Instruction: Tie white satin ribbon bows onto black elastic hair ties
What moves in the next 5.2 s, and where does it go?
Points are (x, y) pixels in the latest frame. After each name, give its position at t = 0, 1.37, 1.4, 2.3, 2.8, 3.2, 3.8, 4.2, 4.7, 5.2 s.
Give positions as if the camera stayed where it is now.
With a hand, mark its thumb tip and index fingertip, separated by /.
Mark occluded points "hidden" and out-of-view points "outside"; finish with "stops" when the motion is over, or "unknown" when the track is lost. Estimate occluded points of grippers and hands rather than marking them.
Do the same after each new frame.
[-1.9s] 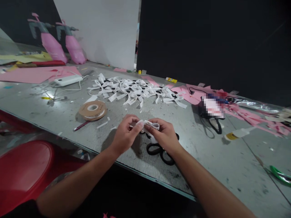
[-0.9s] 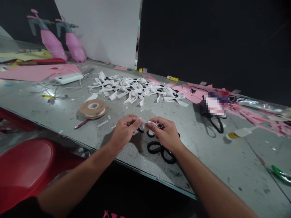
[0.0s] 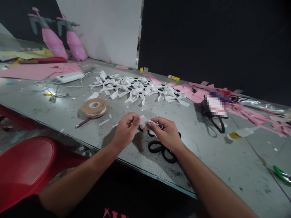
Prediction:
white satin ribbon bow: (145, 122) (147, 120) (147, 120) (145, 120) (142, 118) (144, 121) (148, 116) (151, 115) (152, 119) (150, 119)
left hand: (141, 116)/(141, 121) (149, 123)/(149, 120) (148, 123)/(149, 121) (141, 114)/(142, 118) (141, 116)/(137, 117) (150, 127)/(146, 126) (141, 118)/(142, 125) (141, 121)/(138, 110) (147, 114)/(146, 116) (137, 108)/(135, 111)
right hand: (147, 124)/(147, 126) (151, 119)/(153, 117) (151, 120)/(153, 117) (153, 116)/(158, 122) (148, 124)/(153, 115) (146, 125)/(146, 118) (154, 116)/(152, 118) (158, 113)/(156, 116) (157, 115)/(153, 117) (161, 114)/(157, 120)

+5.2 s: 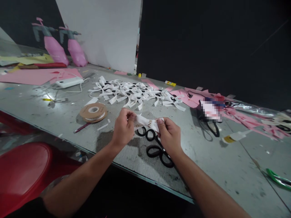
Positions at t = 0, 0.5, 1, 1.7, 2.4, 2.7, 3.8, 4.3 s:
white satin ribbon bow: (148, 124) (144, 122) (140, 121) (146, 126) (145, 121) (145, 122) (150, 116) (174, 72)
left hand: (136, 114)/(134, 116) (154, 127)/(149, 130) (143, 119)/(140, 120) (140, 122)/(140, 124) (131, 113)/(127, 124) (138, 116)/(138, 120) (150, 118)/(149, 123) (174, 72)/(171, 80)
right hand: (158, 119)/(155, 125) (155, 121)/(153, 123) (151, 126)/(151, 118) (152, 123)/(148, 122) (157, 121)/(155, 122) (153, 122)/(152, 119) (151, 124)/(150, 127) (177, 76)/(172, 82)

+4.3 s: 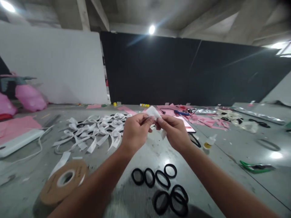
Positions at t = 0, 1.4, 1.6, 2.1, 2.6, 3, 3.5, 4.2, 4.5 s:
white satin ribbon bow: (154, 116) (160, 102) (158, 107) (159, 108) (159, 112) (158, 109) (151, 105) (148, 108) (146, 108)
left hand: (154, 117)/(154, 124) (161, 105)/(159, 105) (155, 103)/(153, 108) (149, 103)/(141, 96) (159, 114)/(157, 118) (157, 109)/(153, 115) (150, 105)/(152, 107) (146, 103)/(146, 103) (154, 106)/(150, 104)
right hand: (157, 120)/(155, 123) (162, 104)/(159, 108) (158, 112)/(158, 102) (170, 104)/(165, 103) (162, 114)/(161, 104) (167, 110)/(168, 101) (151, 121)/(158, 117) (152, 116)/(155, 122) (153, 115)/(156, 122)

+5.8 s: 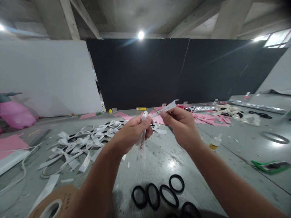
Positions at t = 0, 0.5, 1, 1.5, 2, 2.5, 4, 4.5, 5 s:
white satin ribbon bow: (148, 117) (151, 117) (154, 132) (152, 122) (155, 120) (151, 120) (148, 121) (150, 121) (151, 124)
left hand: (153, 115)/(149, 132) (153, 125)/(149, 132) (156, 139)/(155, 124) (152, 124)/(150, 114) (158, 129)/(156, 117) (153, 131)/(158, 116) (140, 107)/(150, 114) (144, 108)/(151, 116) (136, 112)/(148, 119)
right hand: (160, 112)/(164, 121) (191, 100)/(186, 98) (156, 135)/(153, 130) (153, 124)/(149, 121) (155, 115)/(154, 120) (155, 119)/(147, 116) (161, 116)/(163, 122) (160, 114)/(156, 120) (163, 114)/(160, 125)

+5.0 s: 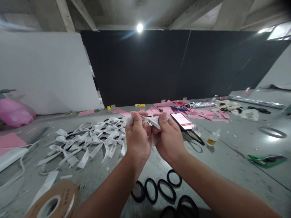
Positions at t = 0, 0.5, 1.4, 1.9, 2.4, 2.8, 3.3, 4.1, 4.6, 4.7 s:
white satin ribbon bow: (148, 120) (148, 114) (145, 113) (152, 115) (161, 115) (151, 114) (151, 114) (146, 113) stops
left hand: (133, 108)/(146, 115) (147, 102)/(153, 112) (157, 118)/(155, 121) (159, 125)/(153, 137) (165, 126)/(156, 143) (158, 119)/(155, 135) (156, 114)/(154, 125) (151, 110)/(153, 116) (146, 108)/(149, 114) (145, 106)/(148, 111)
right hand: (161, 109)/(158, 121) (160, 104)/(159, 110) (148, 117)/(145, 111) (149, 118)/(154, 129) (156, 119)/(160, 129) (155, 119)/(151, 121) (156, 114)/(151, 112) (146, 122)/(153, 110) (148, 122)/(156, 109) (149, 122)/(155, 109)

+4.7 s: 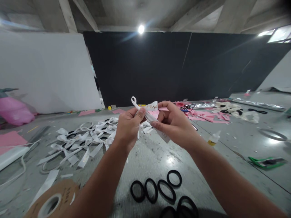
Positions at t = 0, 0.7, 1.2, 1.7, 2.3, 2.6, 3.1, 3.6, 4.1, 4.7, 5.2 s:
white satin ribbon bow: (147, 112) (154, 114) (150, 117) (153, 112) (147, 115) (144, 118) (151, 113) (149, 119) (149, 116) stops
left hand: (147, 107)/(150, 112) (148, 107)/(148, 105) (146, 106)/(143, 112) (152, 107)/(148, 120) (144, 103)/(145, 114) (137, 98)/(140, 114) (150, 106)/(150, 107) (145, 110)/(148, 112) (150, 119)/(146, 124) (147, 113)/(145, 124) (146, 116)/(139, 127)
right hand: (150, 122)/(156, 110) (157, 109)/(158, 115) (153, 113)/(151, 115) (157, 110)/(156, 109) (152, 116)/(147, 115) (154, 124)/(145, 121) (152, 111)/(151, 111) (148, 119)/(153, 126) (148, 124)/(151, 131) (151, 126)/(153, 130) (163, 125)/(160, 128)

